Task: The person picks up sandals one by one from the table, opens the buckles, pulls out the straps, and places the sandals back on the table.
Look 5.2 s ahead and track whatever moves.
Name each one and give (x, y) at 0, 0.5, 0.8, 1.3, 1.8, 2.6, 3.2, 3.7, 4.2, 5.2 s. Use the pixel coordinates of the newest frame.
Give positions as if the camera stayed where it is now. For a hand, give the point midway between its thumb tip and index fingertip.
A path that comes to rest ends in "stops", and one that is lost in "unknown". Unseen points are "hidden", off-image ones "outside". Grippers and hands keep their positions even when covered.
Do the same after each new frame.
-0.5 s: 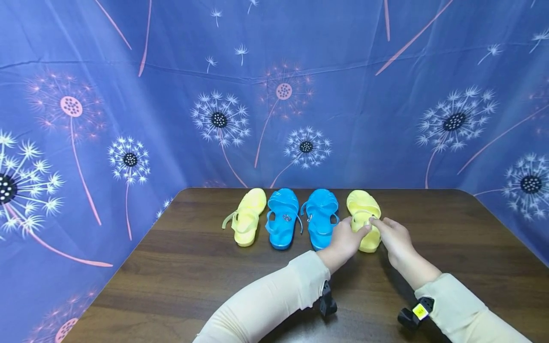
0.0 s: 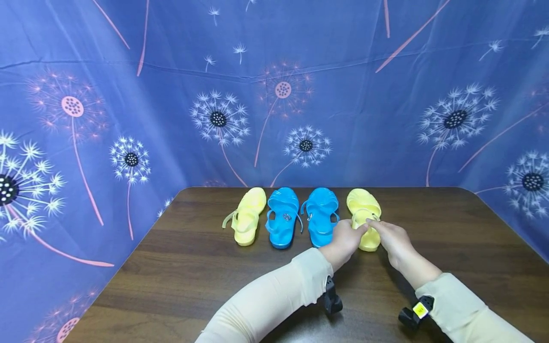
yellow sandal: (365, 219) (366, 220) (365, 222) (365, 226) (365, 229) (366, 234) (366, 240) (367, 245) (367, 247) (367, 249)
left hand: (372, 227) (372, 231) (372, 233) (372, 238) (372, 244) (373, 250) (373, 256) (374, 262) (375, 268) (391, 245)

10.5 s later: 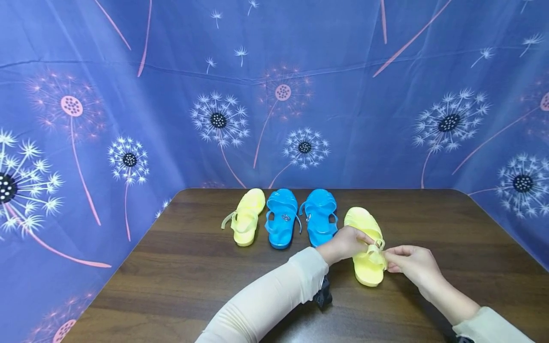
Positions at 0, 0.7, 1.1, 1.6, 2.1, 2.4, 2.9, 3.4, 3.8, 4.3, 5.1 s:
left hand: (378, 252) (379, 252) (379, 252) (379, 252) (377, 252) (377, 251) (378, 252) (382, 252) (384, 248) (382, 244) (367, 238)
right hand: (393, 258) (394, 262) (392, 257) (394, 266) (393, 255) (389, 250) (390, 237) (391, 230) (384, 250) (382, 247) (388, 247)

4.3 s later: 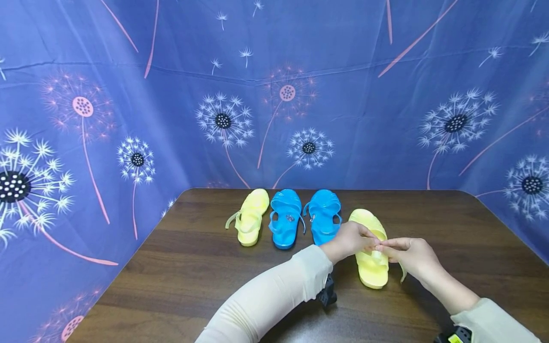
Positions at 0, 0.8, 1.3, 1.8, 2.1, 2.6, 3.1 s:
left hand: (386, 245) (371, 239) (373, 241) (392, 233) (393, 244) (381, 251) (379, 250)

